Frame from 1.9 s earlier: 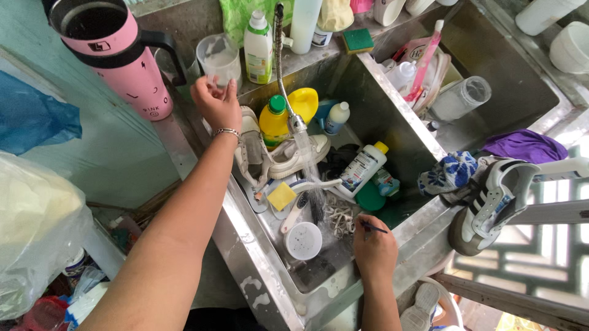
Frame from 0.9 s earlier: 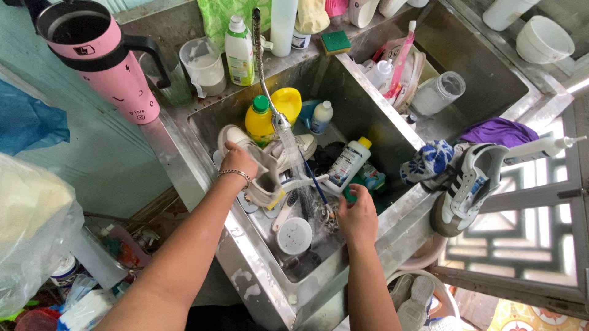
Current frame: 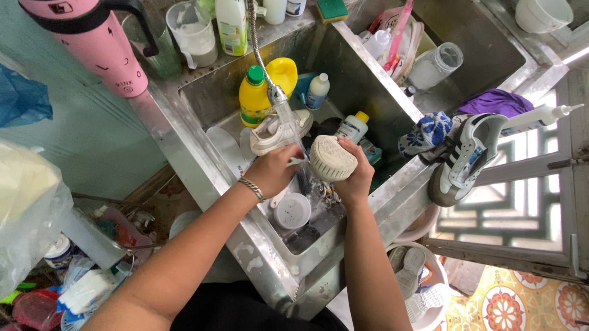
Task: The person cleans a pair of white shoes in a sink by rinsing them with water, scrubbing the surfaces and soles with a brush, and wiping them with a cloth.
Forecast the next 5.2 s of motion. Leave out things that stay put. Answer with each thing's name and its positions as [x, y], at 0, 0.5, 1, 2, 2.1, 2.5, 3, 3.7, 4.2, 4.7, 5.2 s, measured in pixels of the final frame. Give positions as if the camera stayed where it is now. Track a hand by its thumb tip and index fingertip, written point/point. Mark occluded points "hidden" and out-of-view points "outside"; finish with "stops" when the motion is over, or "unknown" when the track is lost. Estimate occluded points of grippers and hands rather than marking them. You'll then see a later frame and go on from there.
white sneaker: [331, 159] [343, 150] [304, 128] [302, 133] [303, 131] [307, 126] [338, 111] [346, 109] stops
flexible metal faucet with spray head: [275, 93] [275, 93] [275, 93] [275, 93] [275, 93] [275, 93] [279, 102] [247, 104] [237, 103] [237, 105] [249, 100]
left hand: [295, 166]/[298, 155] [277, 168]/[276, 164] [289, 132]/[285, 126] [286, 137]/[287, 125] [287, 138]/[290, 126] [288, 118]/[281, 110] [276, 95]/[278, 98] [260, 102]/[243, 100] [253, 103]/[232, 100] [254, 102]/[237, 94] [256, 98]/[250, 90]
right hand: [328, 157]/[341, 141] [334, 146]/[353, 135] [296, 138]/[306, 136] [299, 138]/[311, 130] [299, 137]/[311, 128] [304, 133]/[317, 125] [332, 122]/[349, 115] [340, 120]/[357, 110] [342, 119]/[358, 108] stops

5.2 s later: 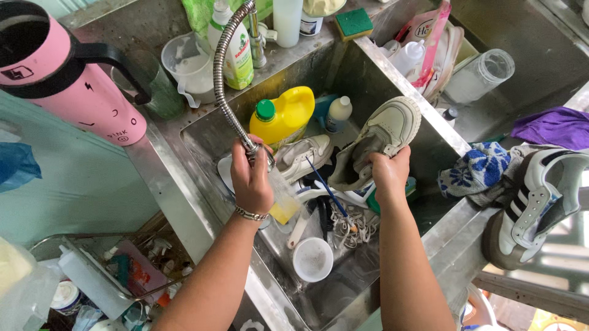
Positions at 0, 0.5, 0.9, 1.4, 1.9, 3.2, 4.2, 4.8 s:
white sneaker: [375, 143] [378, 143] [378, 144] [378, 143] [377, 143] [378, 146] [338, 160] [356, 156]
flexible metal faucet with spray head: [258, 153] [265, 156] [270, 160] [267, 161] [268, 161] [270, 163] [312, 126] [309, 122]
left hand: [267, 151]/[259, 141] [287, 154]/[279, 144] [290, 156]/[286, 153] [289, 159]/[283, 157] [289, 159]/[283, 157] [292, 161]/[287, 157] [312, 128]/[309, 120] [308, 123]/[310, 116]
right hand: [371, 155]/[390, 139] [373, 158]/[391, 142] [373, 159]/[391, 142] [373, 158]/[392, 141] [372, 159]/[391, 142] [372, 160]/[391, 143] [335, 169]/[354, 152] [354, 161]/[377, 151]

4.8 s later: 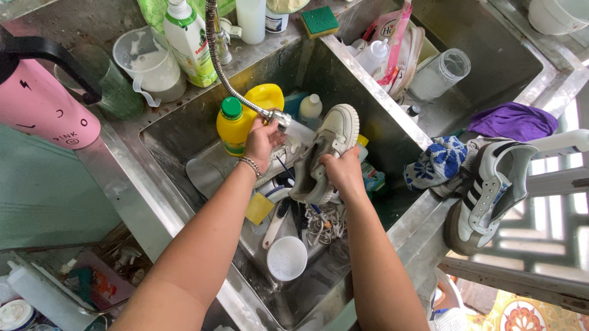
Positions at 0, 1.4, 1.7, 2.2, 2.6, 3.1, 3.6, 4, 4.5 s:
white sneaker: [326, 152] [292, 172] [290, 175] [298, 167] [319, 149] [327, 137] [340, 156] [361, 119] [339, 142]
flexible metal faucet with spray head: [278, 119] [261, 128] stops
left hand: [276, 120]/[279, 112] [297, 157]/[288, 157] [294, 158]/[275, 159] [281, 163]/[286, 152] [297, 149]/[298, 155] [295, 159]/[302, 141] [306, 147]/[301, 109] [250, 51]/[245, 42] [303, 127]/[297, 128]
right hand: [323, 157]/[347, 145] [294, 169]/[294, 169] [288, 172]/[292, 172] [297, 168]/[300, 162] [316, 149]/[335, 145] [328, 138]/[350, 130] [339, 152]/[364, 143] [354, 135]/[390, 117] [344, 140]/[347, 129]

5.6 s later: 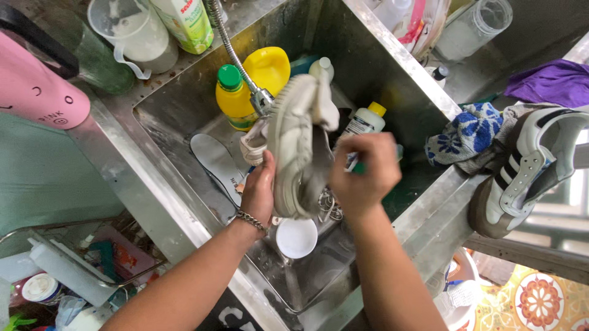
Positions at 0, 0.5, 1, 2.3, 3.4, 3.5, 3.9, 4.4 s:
white sneaker: [299, 145] [293, 136] [303, 133] [285, 107] [282, 106] [284, 110] [278, 135] [275, 151]
white long-handled scrub brush: hidden hidden hidden hidden [341, 155] [361, 166] [332, 179] hidden
left hand: [263, 152]/[290, 164] [271, 155]/[272, 135] [277, 152]/[278, 131] [237, 140]/[260, 127] [246, 137]/[266, 122] [250, 140]/[268, 124] [237, 158]/[263, 148] [234, 164]/[261, 155]
right hand: [346, 139]/[348, 139] [283, 170]/[288, 145] [297, 151]/[325, 115] [284, 186]/[280, 173] [347, 162]/[357, 151] [360, 168]/[363, 157] [331, 201]/[336, 187] [292, 223]/[293, 217]

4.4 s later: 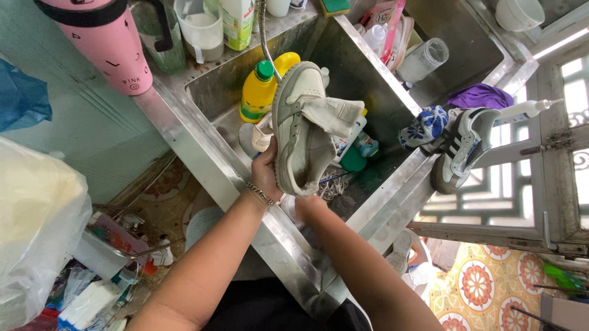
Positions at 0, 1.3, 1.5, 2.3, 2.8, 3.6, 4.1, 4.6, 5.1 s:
white sneaker: [304, 129] [353, 188] [357, 191] [356, 191] [358, 191] [359, 191] [360, 191] [366, 194] [371, 199]
white long-handled scrub brush: hidden [361, 222] [370, 218] [363, 217] [362, 221] [365, 222] [365, 231] [363, 229] [382, 226]
left hand: [271, 137]/[292, 133] [334, 181]/[342, 190] [338, 182]/[346, 191] [336, 182]/[345, 191] [339, 182]/[347, 192] [338, 180]/[343, 194] [340, 180]/[346, 192] [344, 183]/[342, 202] [349, 191]/[343, 208]
right hand: [296, 209]/[295, 205] [369, 226]/[356, 212] [379, 222]/[372, 217] [374, 222]/[371, 222] [372, 224]/[364, 221] [369, 230]/[361, 224] [367, 243]/[358, 229] [383, 243]/[365, 229] [381, 234]/[379, 232]

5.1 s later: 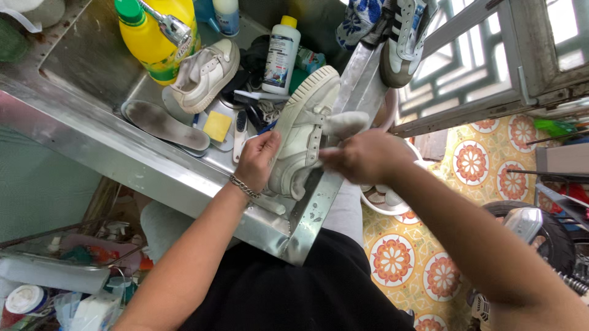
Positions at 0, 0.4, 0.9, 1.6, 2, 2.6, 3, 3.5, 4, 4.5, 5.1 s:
white long-handled scrub brush: [326, 156] [308, 170] [309, 170] [303, 164] [307, 162] [309, 161] [311, 159] [320, 166] [310, 180] [309, 176] [306, 180]
left hand: [276, 132]/[281, 153] [276, 129]/[281, 151] [278, 131]/[281, 149] [270, 126]/[290, 134] [273, 128]/[291, 135] [275, 127]/[289, 137] [273, 127]/[290, 136] [276, 133]/[283, 152] [275, 129]/[282, 150] [273, 129]/[287, 140] [274, 129]/[287, 142]
right hand: [325, 165]/[326, 163] [315, 171]/[308, 168] [321, 170]/[321, 168] [307, 171]/[305, 170] [318, 165]/[311, 161] [315, 164]/[307, 158] [313, 173]/[308, 154] [320, 184]/[312, 165] [319, 195]/[304, 176] [317, 196]/[304, 170] [313, 196]/[306, 172]

